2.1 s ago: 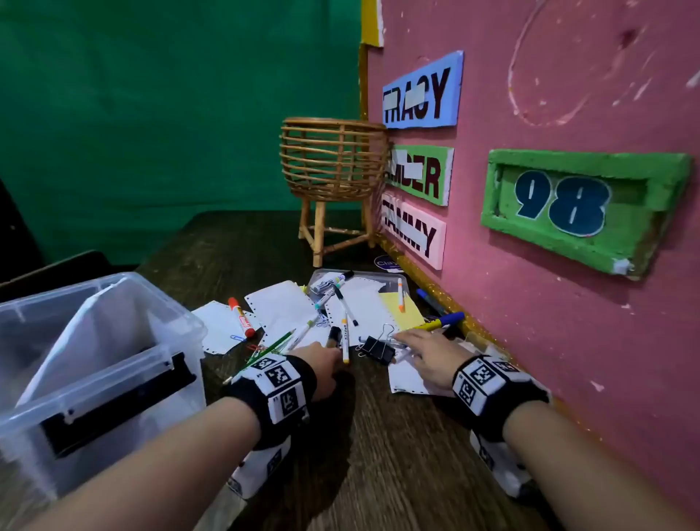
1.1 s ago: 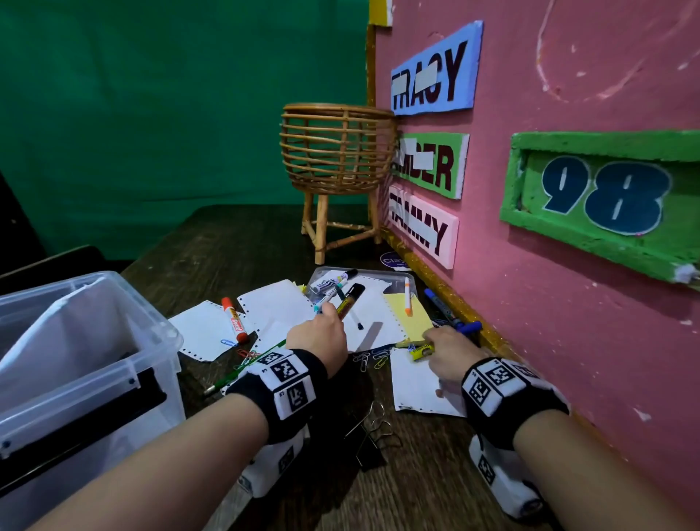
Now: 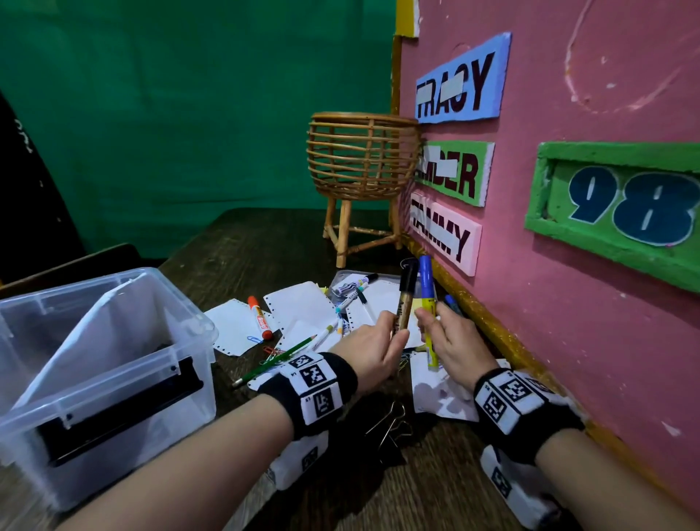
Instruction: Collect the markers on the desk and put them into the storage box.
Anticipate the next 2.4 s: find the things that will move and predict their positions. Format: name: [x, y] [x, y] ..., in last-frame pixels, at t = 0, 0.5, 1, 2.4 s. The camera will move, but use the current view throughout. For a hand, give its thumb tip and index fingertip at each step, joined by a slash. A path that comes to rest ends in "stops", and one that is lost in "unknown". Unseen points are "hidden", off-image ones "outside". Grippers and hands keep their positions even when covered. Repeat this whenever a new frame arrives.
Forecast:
gold marker with black cap: [405, 298] [412, 335] [425, 365] [372, 332]
yellow marker with blue cap: [429, 309] [424, 326] [431, 315] [404, 295]
red-capped marker: [259, 317] [259, 317] [259, 304] [391, 290]
left hand: [410, 329]/[398, 329] [365, 329]/[375, 311] [290, 332]/[278, 328] [409, 335]/[394, 339]
right hand: [415, 308]/[421, 326] [404, 322]/[421, 335] [417, 320]/[433, 338] [390, 306]/[409, 296]

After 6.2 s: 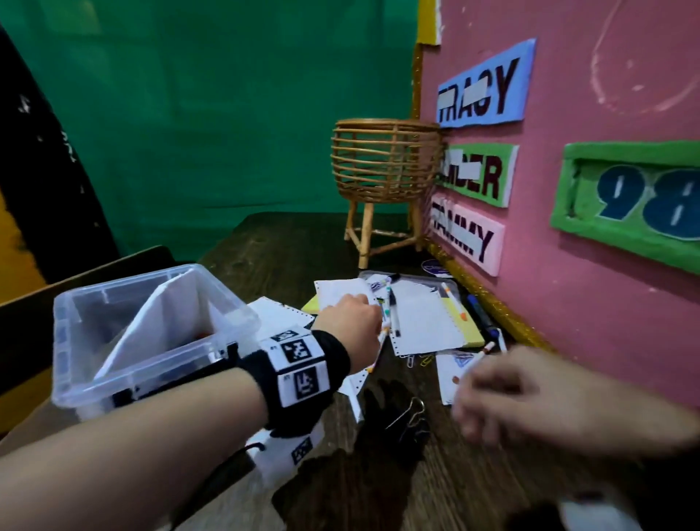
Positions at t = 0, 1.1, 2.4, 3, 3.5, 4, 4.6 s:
grey marker with blue cap: [481, 315] [481, 315] [501, 291] [497, 274] [468, 269] [489, 278] [469, 303]
white marker with olive band: hidden [397, 278] [397, 278] [401, 274] [449, 267] [468, 288] [449, 383]
lavender marker with black cap: hidden hidden [401, 298] [423, 290] [450, 281] [462, 314] [454, 309]

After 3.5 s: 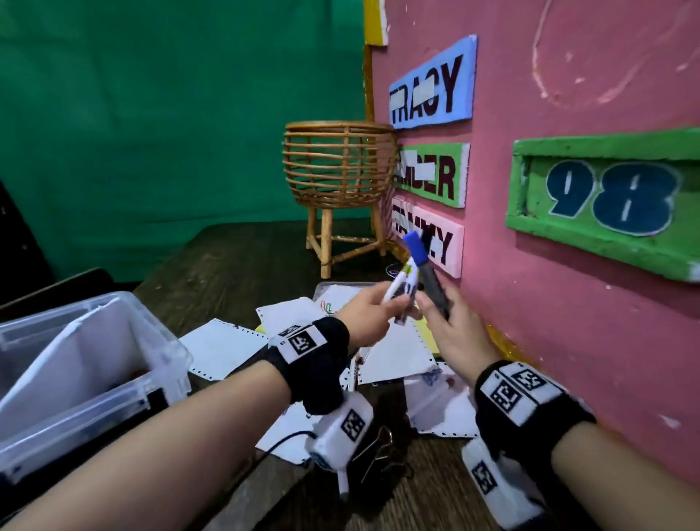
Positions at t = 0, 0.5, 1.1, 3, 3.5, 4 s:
grey marker with blue cap: [428, 275] [449, 284] [428, 314] hidden hidden hidden
white marker with olive band: [398, 281] [411, 314] [389, 445] hidden hidden hidden
lavender marker with black cap: [409, 290] [421, 328] [410, 325] hidden hidden hidden
left hand: [405, 294]/[413, 298] [392, 309]/[404, 340] [337, 280]/[364, 334] unknown
right hand: [415, 292]/[416, 290] [408, 306]/[399, 316] [386, 345]/[381, 365] unknown

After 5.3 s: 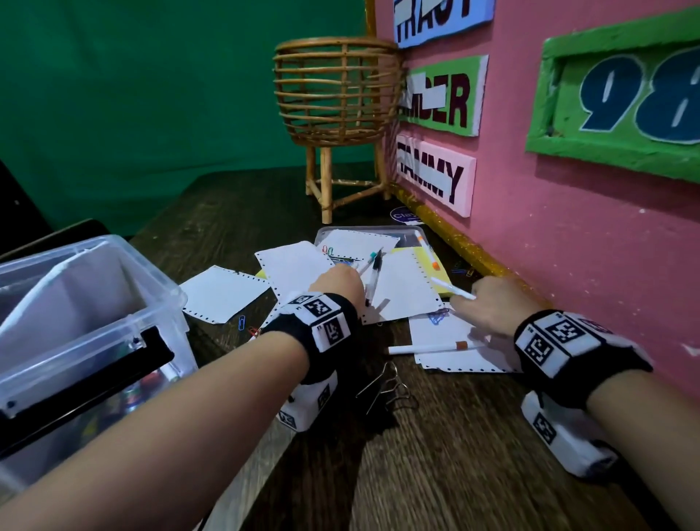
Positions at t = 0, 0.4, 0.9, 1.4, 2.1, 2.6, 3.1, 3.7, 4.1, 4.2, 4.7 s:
thin white marker with green ends: hidden hidden hidden [447, 284] [469, 252] [485, 228] [482, 228] [479, 228] [476, 228] [469, 223] hidden
thin white marker with yellow ends: hidden hidden [403, 266] [454, 272] [467, 249] [476, 233] [463, 250] hidden hidden hidden [453, 217]
thin white marker with brown ends: [432, 348] [429, 355] [479, 263] hidden hidden [468, 255] [459, 265] hidden hidden hidden hidden
thin white marker with pale blue ends: [453, 289] [451, 317] [481, 237] [475, 238] [441, 267] hidden hidden [474, 241] [471, 238] [464, 236] hidden
thin white marker with teal band: [367, 263] [367, 263] [367, 263] [367, 263] [367, 263] [373, 245] [379, 228] [453, 248] [406, 235] [394, 246] [418, 203]
thin white marker with orange ends: [428, 251] [428, 251] [428, 251] [428, 251] [428, 251] [428, 251] [428, 251] [428, 251] [435, 257] [429, 263] [434, 237]
black and white pen: [373, 277] [391, 269] [414, 257] [428, 260] [452, 265] hidden hidden hidden [486, 240] [482, 240] [465, 264]
left hand: [345, 286]/[342, 285] [366, 280]/[355, 280] [393, 281]/[381, 284] [445, 295]/[433, 297] [440, 263]/[429, 272] [389, 269]/[380, 255] [378, 265]/[372, 260] [443, 268]/[444, 263] [415, 261]/[408, 245] [406, 264]/[398, 254] [413, 252]/[430, 234]
right hand: [455, 297]/[479, 318] [446, 336]/[480, 347] [476, 274]/[483, 266] [466, 254]/[470, 260] [414, 317]/[435, 301] [476, 264]/[481, 274] [465, 281]/[476, 294] [473, 256]/[484, 267] [463, 250]/[474, 264] [455, 249]/[469, 263] [433, 238]/[447, 274]

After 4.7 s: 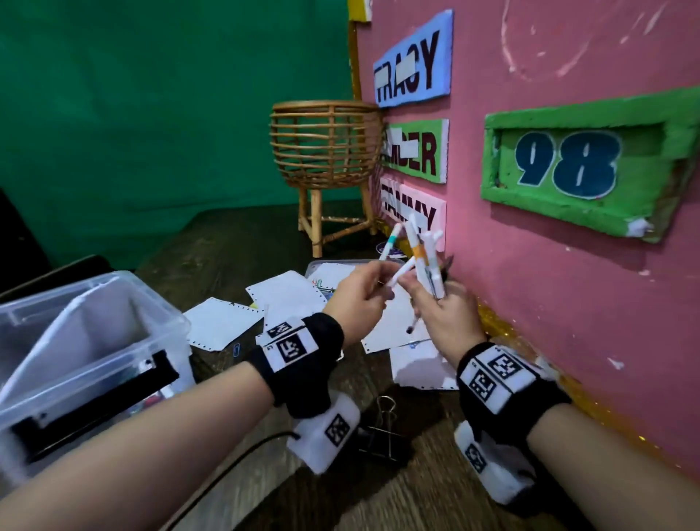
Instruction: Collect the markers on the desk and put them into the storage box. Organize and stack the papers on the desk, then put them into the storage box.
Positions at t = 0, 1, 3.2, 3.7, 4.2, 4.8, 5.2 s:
thin white marker with yellow ends: [419, 254] [323, 270] hidden hidden hidden hidden hidden
white perforated paper sheet: [422, 367] [422, 367] [422, 367] [422, 367] [422, 367] [416, 336] [416, 298]
white perforated paper sheet: [291, 329] [291, 329] [291, 329] [291, 329] [291, 329] [316, 337] [337, 333]
left hand: [386, 284]/[401, 268] [332, 378]/[320, 343] unknown
right hand: [400, 272]/[412, 302] [290, 307]/[298, 316] unknown

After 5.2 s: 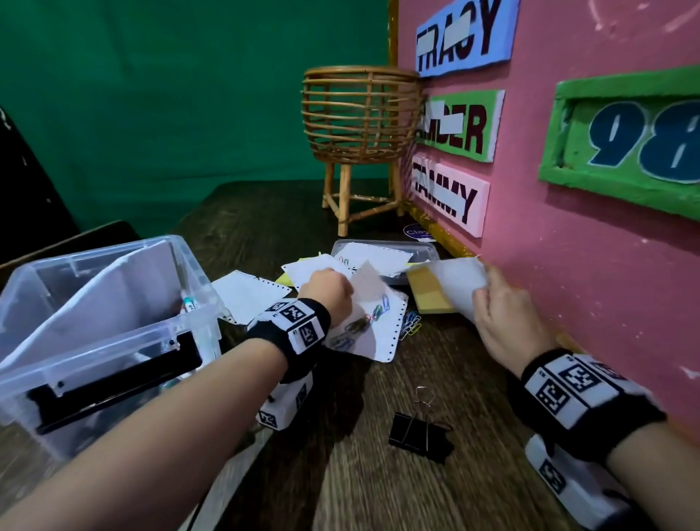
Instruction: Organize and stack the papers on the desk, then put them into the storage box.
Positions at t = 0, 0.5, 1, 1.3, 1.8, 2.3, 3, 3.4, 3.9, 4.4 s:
white perforated paper sheet: [462, 285] [446, 305] [456, 298] [464, 311] [472, 324] [480, 299] [493, 275] [525, 236] [526, 235] [464, 291]
white perforated paper sheet: [370, 315] [375, 277] [389, 307] [427, 282] [413, 267] [428, 274] hidden hidden hidden hidden
white perforated paper sheet: [424, 300] [424, 300] [424, 300] [424, 300] [424, 300] [429, 296] [436, 291] [437, 291] [460, 259] [464, 252]
white perforated paper sheet: [308, 269] [308, 269] [308, 269] [308, 269] [308, 269] [308, 269] [308, 269] [308, 269] [308, 269] [357, 289]
left hand: [343, 291]/[347, 288] [353, 269]/[372, 253] [409, 266]/[400, 281] [406, 293]/[388, 295] [358, 265]/[374, 258] [380, 272]/[389, 276] [435, 329]/[434, 305] [447, 322]/[419, 312] [418, 259]/[425, 247] [353, 260]/[353, 245]
right hand: [479, 285]/[475, 267] [456, 275]/[481, 234] [498, 262]/[503, 222] [501, 262]/[510, 231] [514, 306]/[478, 292] [456, 266]/[467, 254] [521, 295]/[509, 257] [501, 293]/[535, 239] [484, 272]/[529, 237] [491, 275]/[499, 231]

